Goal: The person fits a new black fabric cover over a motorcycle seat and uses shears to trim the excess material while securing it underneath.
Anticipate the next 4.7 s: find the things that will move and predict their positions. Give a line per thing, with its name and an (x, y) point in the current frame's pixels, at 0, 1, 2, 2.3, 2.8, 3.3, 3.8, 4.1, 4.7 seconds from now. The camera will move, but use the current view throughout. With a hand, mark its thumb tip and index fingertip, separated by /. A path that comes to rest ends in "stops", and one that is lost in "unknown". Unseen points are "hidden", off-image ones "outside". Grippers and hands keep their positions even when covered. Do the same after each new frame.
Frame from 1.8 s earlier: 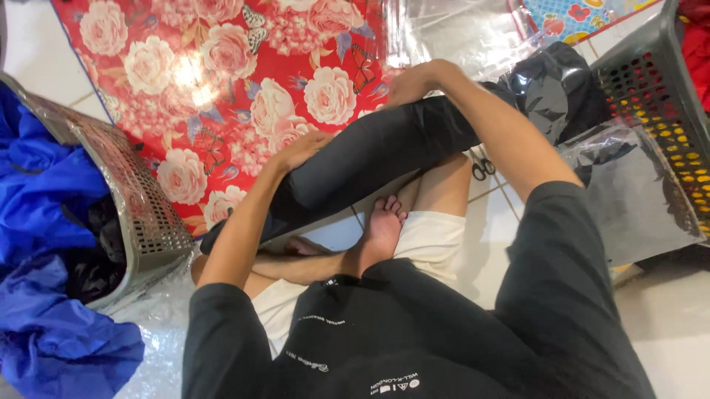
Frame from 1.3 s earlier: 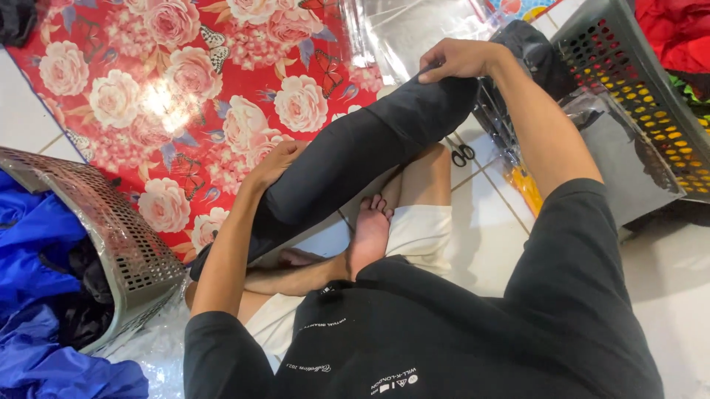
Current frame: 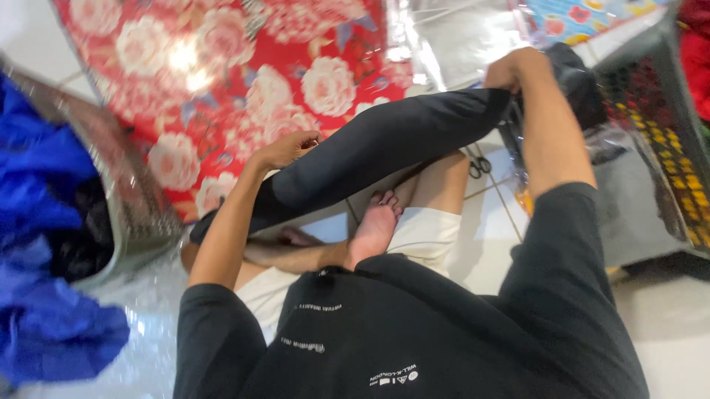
motorcycle seat with black fabric cover: (355, 153) (332, 141) (321, 125) (317, 132) (328, 135) (333, 124) (329, 130) (327, 126) (325, 123)
left hand: (321, 148)/(315, 153) (194, 213)/(196, 216) (201, 151)/(196, 144) (226, 146)/(212, 150) (204, 145)/(200, 169) (187, 204)/(205, 189) (185, 217)/(200, 209) (184, 215)/(203, 207) (196, 204)/(201, 208)
right hand: (489, 97)/(498, 94) (370, 69)/(380, 62) (241, 137)/(242, 128) (275, 107)/(286, 96) (458, 56)/(454, 71) (456, 92)/(453, 90) (477, 89)/(463, 94) (459, 98)/(457, 94) (441, 104)/(431, 110)

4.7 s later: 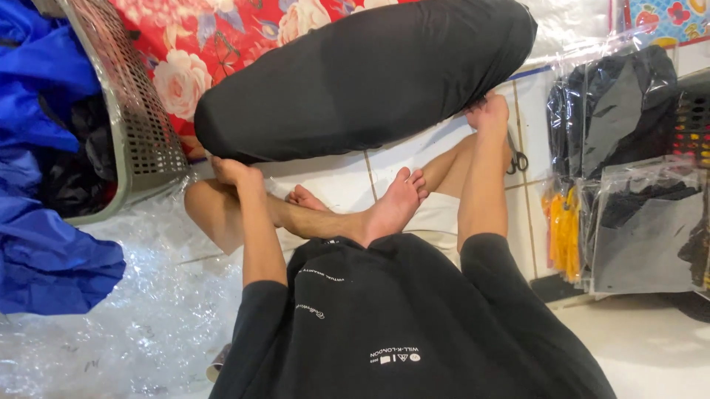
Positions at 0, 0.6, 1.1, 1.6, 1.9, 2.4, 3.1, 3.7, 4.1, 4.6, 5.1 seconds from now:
motorcycle seat with black fabric cover: (364, 80) (366, 79) (364, 73) (364, 78) (365, 78) (362, 78) (346, 83) (348, 93) (354, 83) (339, 93) (358, 116)
left hand: (207, 149)/(210, 151) (291, 159)/(293, 153) (265, 155)/(263, 146) (277, 166)/(293, 174) (373, 139)/(378, 140) (363, 118)/(374, 114) (353, 131)/(366, 126) (360, 155)/(376, 169) (214, 106)/(201, 102) (185, 92)/(176, 107) (158, 168)/(183, 176)
right hand: (494, 84)/(479, 86) (514, 68)/(487, 74) (524, 56)/(491, 53) (516, 62)/(495, 58) (515, 59)/(500, 57) (535, 64)/(522, 63) (524, 68)/(517, 65) (521, 57)/(494, 75) (522, 20)/(540, 29) (506, 26)/(503, 39) (621, 14)/(610, 13)

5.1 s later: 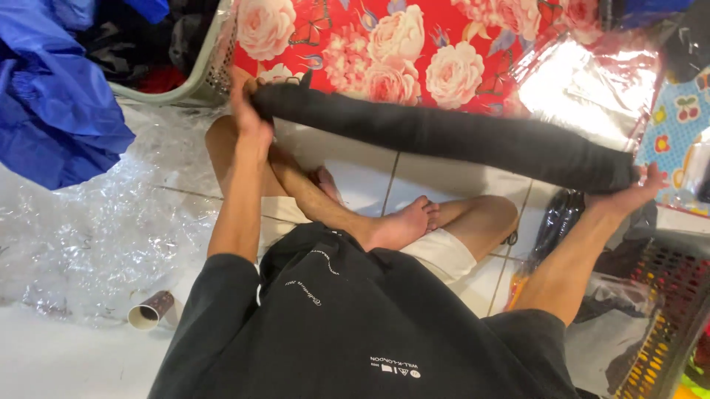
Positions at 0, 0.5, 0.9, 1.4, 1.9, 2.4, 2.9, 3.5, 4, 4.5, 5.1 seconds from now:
motorcycle seat with black fabric cover: (438, 133) (398, 206) (368, 225) (367, 224) (366, 233) (354, 227) (359, 229) (362, 229) (363, 230) (373, 225) (372, 227)
black-handled scissors: hidden hidden hidden hidden hidden hidden hidden hidden (517, 233) (507, 234) (550, 214)
left hand: (232, 74)/(247, 95) (239, 176)/(215, 130) (217, 188)/(206, 159) (315, 193)/(319, 180) (347, 170)/(375, 165) (419, 210)/(415, 181) (405, 187)/(411, 183) (415, 214)/(408, 203) (402, 179)/(407, 182) (397, 176)/(400, 174) (407, 188)/(414, 187)
right hand: (656, 166)/(646, 162) (574, 258)/(593, 245) (515, 275)/(534, 247) (526, 229)/(541, 207) (483, 218)/(484, 210) (469, 209)/(472, 203) (469, 211)/(476, 206) (481, 216)/(490, 204) (512, 231)/(517, 228) (503, 245)/(512, 240) (535, 220)/(565, 209)

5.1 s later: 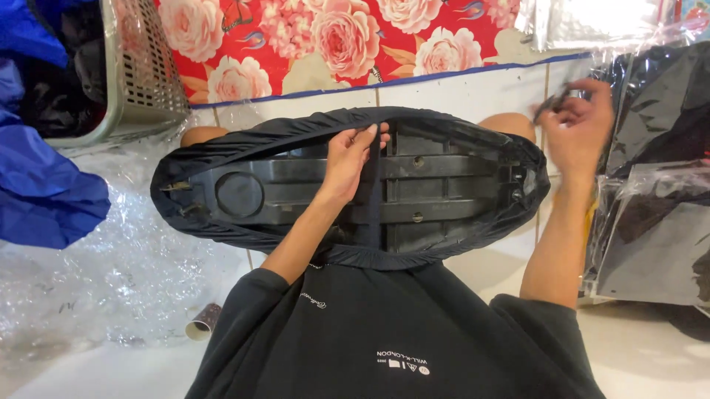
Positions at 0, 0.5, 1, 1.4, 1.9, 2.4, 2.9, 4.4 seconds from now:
black-handled scissors: (560, 100) (413, 137) (404, 135) (400, 140) (401, 139) (401, 121) (393, 116) (388, 109)
left hand: (372, 131)/(382, 127) (378, 121)/(377, 117) (381, 116)/(380, 115) (384, 115)/(380, 114) stops
right hand: (541, 114)/(574, 88) (418, 154)/(418, 131) (409, 157)/(410, 132) (403, 159)/(408, 135) (403, 162)/(408, 136) (388, 123)/(393, 114) (399, 115)/(384, 106) (398, 117)/(384, 96)

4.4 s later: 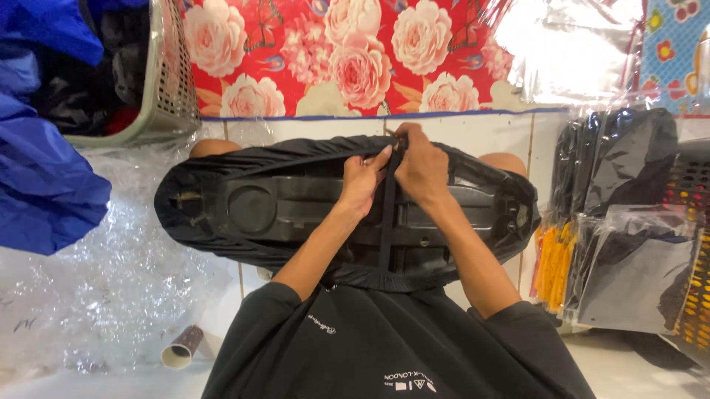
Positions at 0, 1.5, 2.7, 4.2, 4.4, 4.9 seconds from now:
motorcycle seat with black fabric cover: (346, 211) (348, 214) (346, 212) (351, 211) (352, 216) (348, 225)
black-handled scissors: (399, 144) (427, 162) (424, 165) (436, 185) (442, 190) (451, 189)
left hand: (393, 151)/(384, 144) (397, 153)/(388, 142) (396, 151)/(387, 140) (406, 143)/(404, 144) (406, 143)/(400, 143) (198, 143)/(191, 158)
right hand: (407, 152)/(398, 132) (443, 177)/(439, 160) (437, 178)/(438, 162) (440, 206)/(446, 181) (443, 211)/(450, 187) (449, 201)/(454, 184)

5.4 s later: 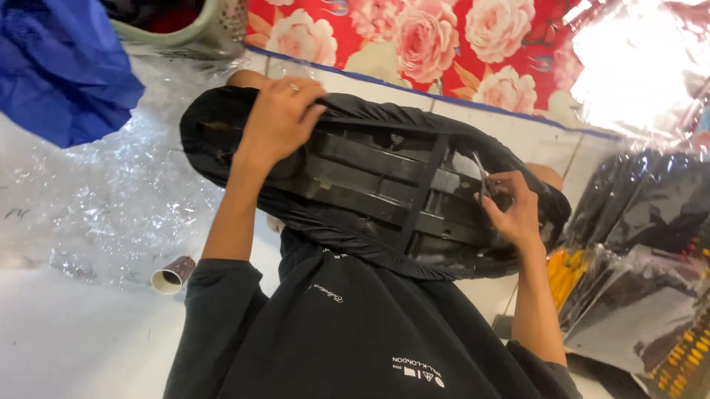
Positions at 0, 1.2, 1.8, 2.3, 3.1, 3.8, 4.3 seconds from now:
black-handled scissors: (487, 182) (468, 185) (455, 159) (458, 163) (455, 154) (491, 157) (451, 166)
left hand: (321, 108)/(321, 96) (440, 136)/(438, 128) (438, 118)/(433, 121) (431, 127)/(426, 123) (433, 125)/(430, 119) (437, 137)/(447, 119) (440, 122)/(434, 116)
right hand: (481, 199)/(492, 179) (470, 203)/(477, 181) (451, 179)/(472, 159) (459, 178)/(476, 153) (451, 171)/(472, 151) (480, 175)/(504, 157) (440, 186)/(465, 166)

